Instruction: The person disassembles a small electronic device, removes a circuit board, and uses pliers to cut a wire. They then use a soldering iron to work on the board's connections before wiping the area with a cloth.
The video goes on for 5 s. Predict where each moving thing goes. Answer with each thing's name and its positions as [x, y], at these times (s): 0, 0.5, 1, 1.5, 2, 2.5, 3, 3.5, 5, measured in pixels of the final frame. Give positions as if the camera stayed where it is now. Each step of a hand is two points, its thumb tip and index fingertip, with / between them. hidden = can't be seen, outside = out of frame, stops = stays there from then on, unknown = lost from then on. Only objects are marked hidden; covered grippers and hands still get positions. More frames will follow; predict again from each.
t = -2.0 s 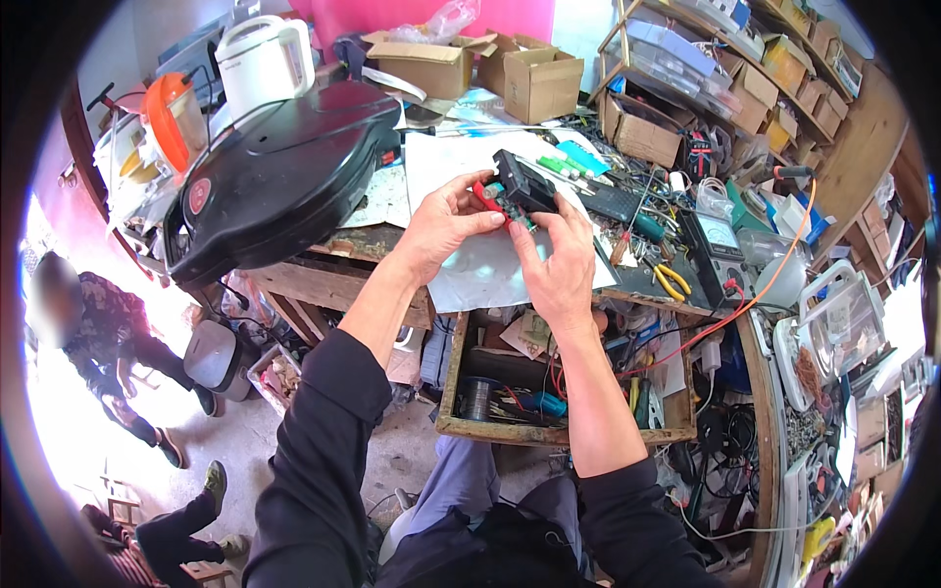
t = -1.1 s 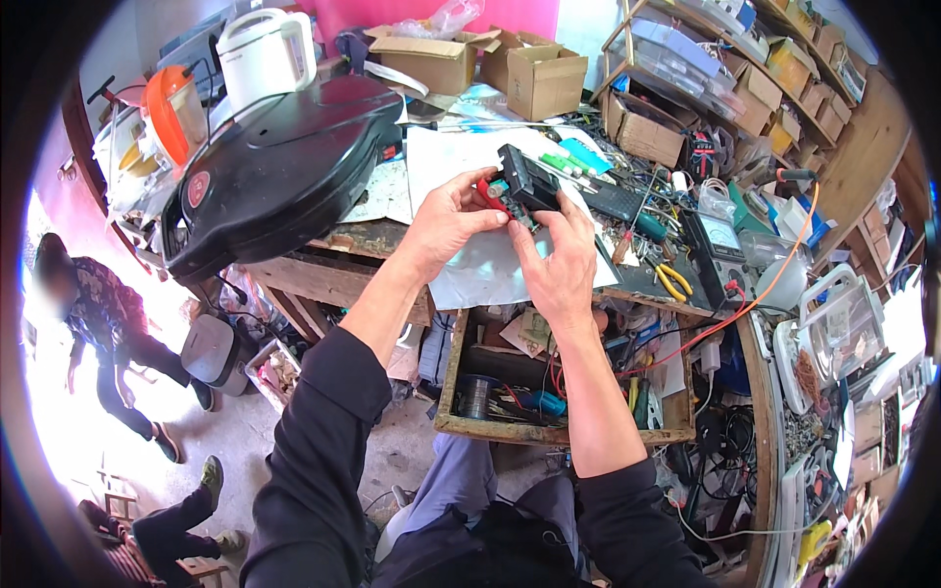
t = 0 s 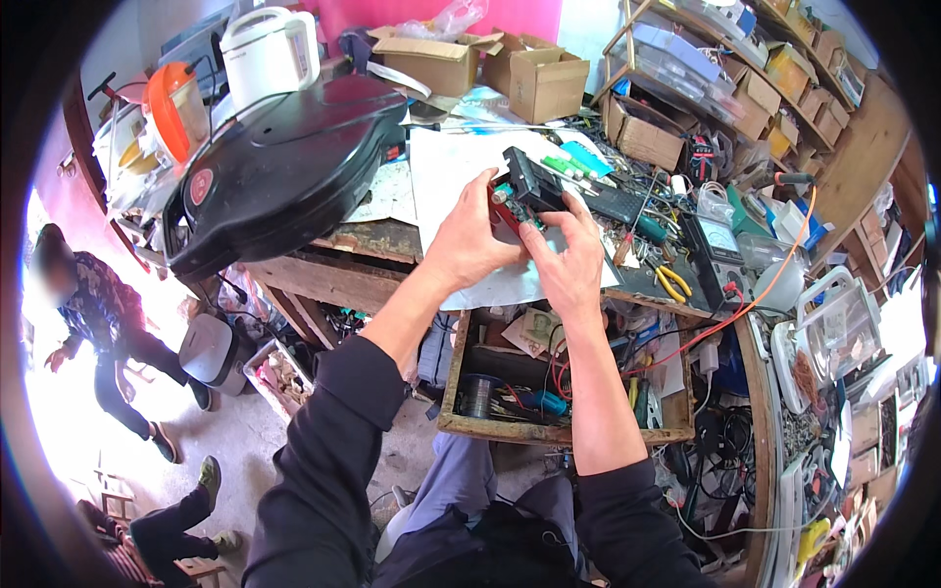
left hand: [530, 252]/[490, 170] [515, 247]/[492, 176] [489, 217]/[492, 228] [501, 219]/[506, 233] [501, 225]/[501, 233] [444, 179]/[446, 188] [458, 175]/[454, 181] [468, 185]/[460, 156] [525, 245]/[479, 175]

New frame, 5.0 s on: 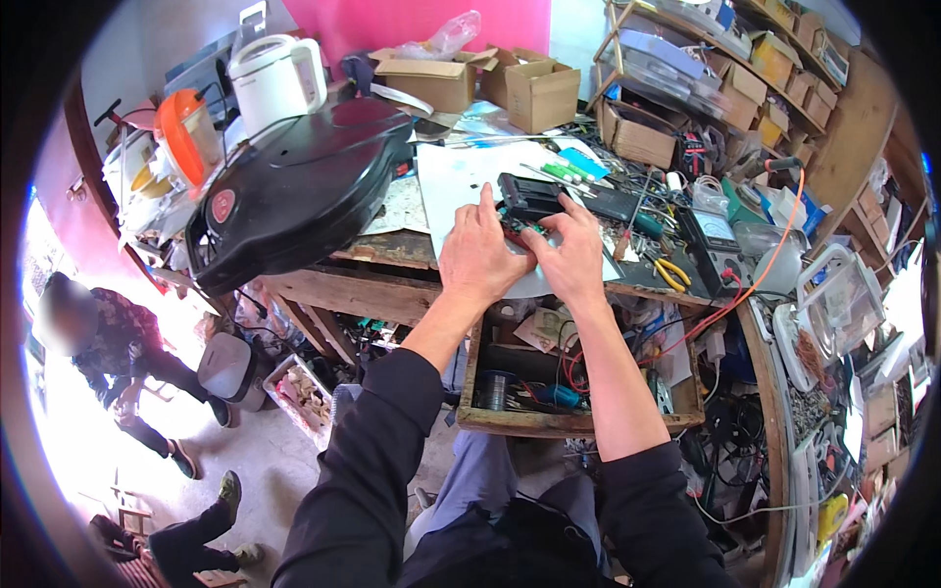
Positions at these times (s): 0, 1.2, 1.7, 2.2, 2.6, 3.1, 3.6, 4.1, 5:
left hand: [529, 249]/[482, 186] [533, 247]/[484, 204] [533, 249]/[483, 204] [526, 240]/[483, 209] [525, 238]/[482, 205] [521, 236]/[478, 205] [518, 236]/[478, 203] [522, 236]/[485, 195] [514, 231]/[482, 187]

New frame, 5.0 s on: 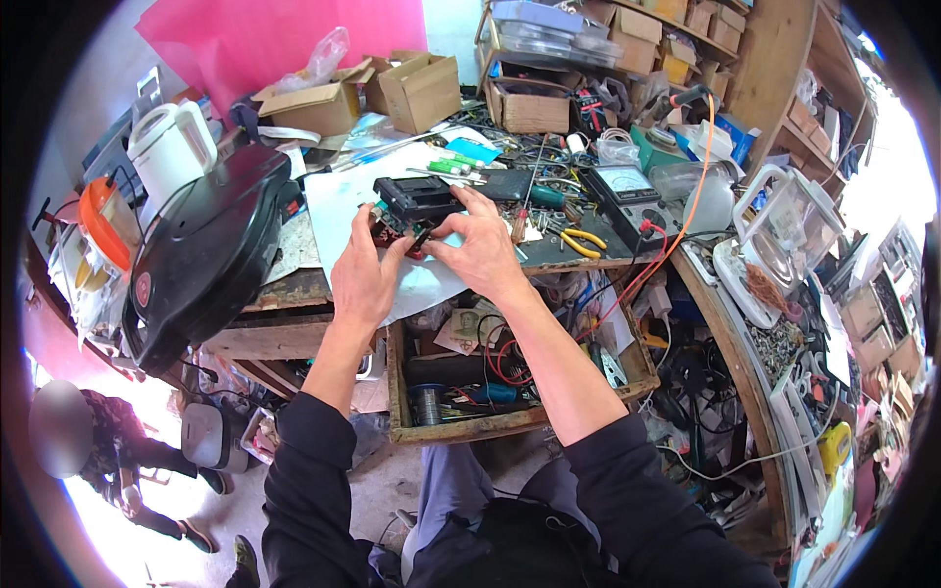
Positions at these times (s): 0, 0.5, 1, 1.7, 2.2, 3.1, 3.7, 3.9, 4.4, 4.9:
black plastic device cover: [416, 197] [416, 198] [420, 194] [411, 195] [407, 193] [416, 184] [440, 176] [443, 177] [452, 175] [441, 150]
red device casing with speaker: [391, 237] [386, 231] [379, 232] [368, 236] [367, 236] [394, 231] [390, 239] [387, 239] [388, 231] [391, 201]
green circuit board: [406, 228] [411, 223] [414, 214] [404, 214] [406, 211] [421, 203] [457, 170] [462, 164] [473, 159] [474, 159]
left hand: [406, 241]/[366, 205] [416, 230]/[374, 204] [426, 235]/[384, 198] [424, 229]/[382, 201] [419, 224]/[382, 201] [435, 256]/[364, 209] [449, 231]/[375, 182] [455, 232]/[380, 179] [463, 229]/[381, 174] [477, 200]/[399, 164]
right hand: [429, 250]/[435, 236] [431, 246]/[442, 217] [450, 234]/[443, 178] [433, 220]/[416, 183] [436, 227]/[435, 214] [441, 214]/[450, 210] [474, 183]/[483, 187] [480, 173]/[487, 176] [488, 167]/[497, 172] [489, 168]/[499, 173]

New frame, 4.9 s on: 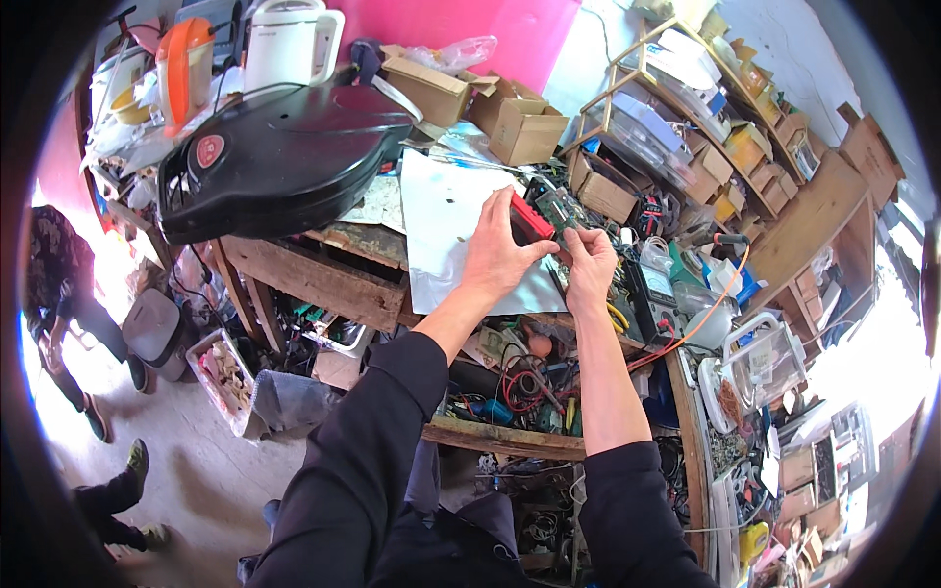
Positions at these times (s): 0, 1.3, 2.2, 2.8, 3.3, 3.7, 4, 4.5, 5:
black plastic device cover: [538, 193] [544, 205] [549, 209] [553, 210] [553, 204] [549, 198] [548, 202] [529, 200] [500, 189]
red device casing with speaker: [529, 219] [524, 215] [522, 252] stops
green circuit board: [560, 213] [572, 220] [551, 218] [545, 221] [540, 220] [520, 211] [504, 209] [492, 209] [475, 203]
left hand: [555, 247]/[505, 186] [550, 246]/[509, 184] [512, 268]/[495, 232] [522, 217]/[518, 205] [526, 220]/[521, 215] [505, 213]/[502, 210] [488, 214]/[485, 213] [476, 221]/[472, 224] [469, 219]/[452, 201]
right hand: [569, 227]/[573, 234] [582, 227]/[586, 233] [565, 226]/[571, 232] [561, 230]/[569, 235] [534, 247]/[552, 229] [545, 228]/[555, 223] [551, 216]/[557, 206] [532, 205]/[535, 196] [513, 190]/[502, 180]

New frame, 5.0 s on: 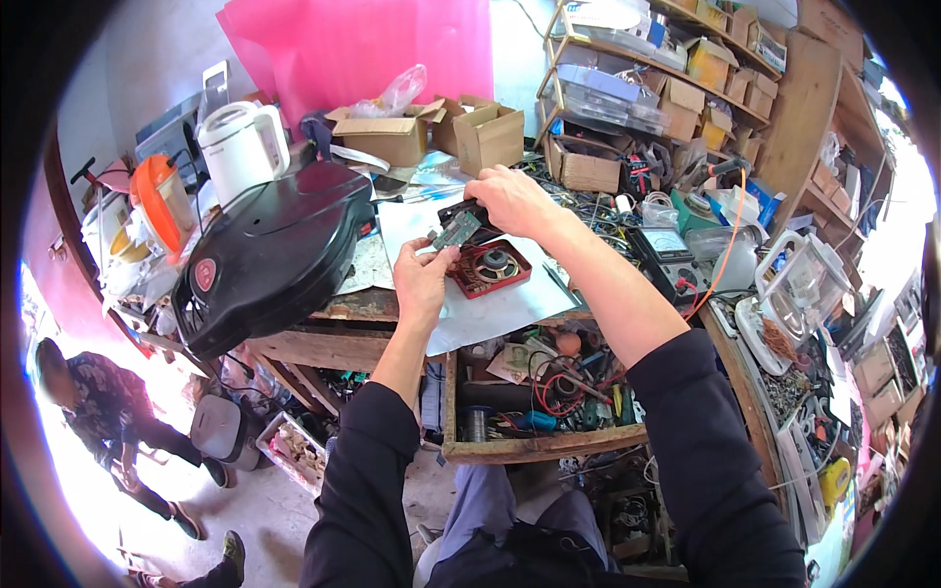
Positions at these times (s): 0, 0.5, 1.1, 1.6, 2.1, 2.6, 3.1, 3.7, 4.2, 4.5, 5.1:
black plastic device cover: [463, 215] [455, 216] [473, 230] [473, 230] [487, 258] [487, 257] [494, 253] [488, 254] stops
red device casing with speaker: [491, 266] [491, 266] [486, 265] [520, 284] [513, 289] [519, 284] [526, 279] stops
green circuit board: [457, 231] [456, 234] [454, 234] [472, 263] [473, 283] [475, 285] [487, 280] stops
left hand: [455, 248]/[436, 237] [457, 249]/[436, 237] [455, 248]/[438, 236] [475, 274]/[466, 279] [462, 288]/[458, 286] [459, 291]/[461, 286] [470, 284]/[471, 291] [469, 293]/[462, 294] [473, 284]/[468, 293] stops
right hand: [487, 205]/[474, 199] [472, 205]/[461, 192] [492, 291]/[482, 284] [538, 309]/[524, 304] [525, 285]/[519, 277] [508, 309]/[516, 283] [512, 307]/[520, 283] [513, 313]/[521, 292] [513, 317]/[518, 296] [518, 314]/[522, 298] [520, 321]/[523, 309]

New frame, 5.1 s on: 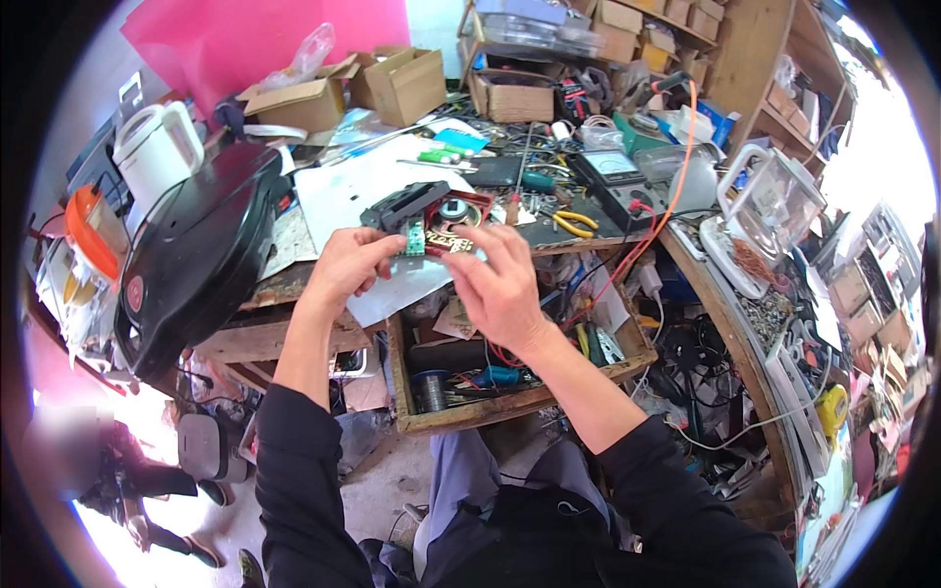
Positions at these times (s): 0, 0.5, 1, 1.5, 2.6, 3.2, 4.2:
green circuit board: [415, 237] [411, 239] [411, 239] [411, 239] [411, 239] [411, 239] [397, 252]
left hand: [402, 241]/[396, 255] [323, 229]/[337, 252] [385, 517]/[385, 528] [407, 487]/[405, 499] [358, 265]/[352, 267] [393, 249]/[388, 190] [391, 253]/[374, 263]
right hand: [455, 273]/[454, 259] [427, 407]/[449, 390] [405, 441]/[391, 415] [395, 454]/[388, 436] [412, 399]/[409, 391] [527, 239]/[527, 235] [416, 247]/[418, 245]

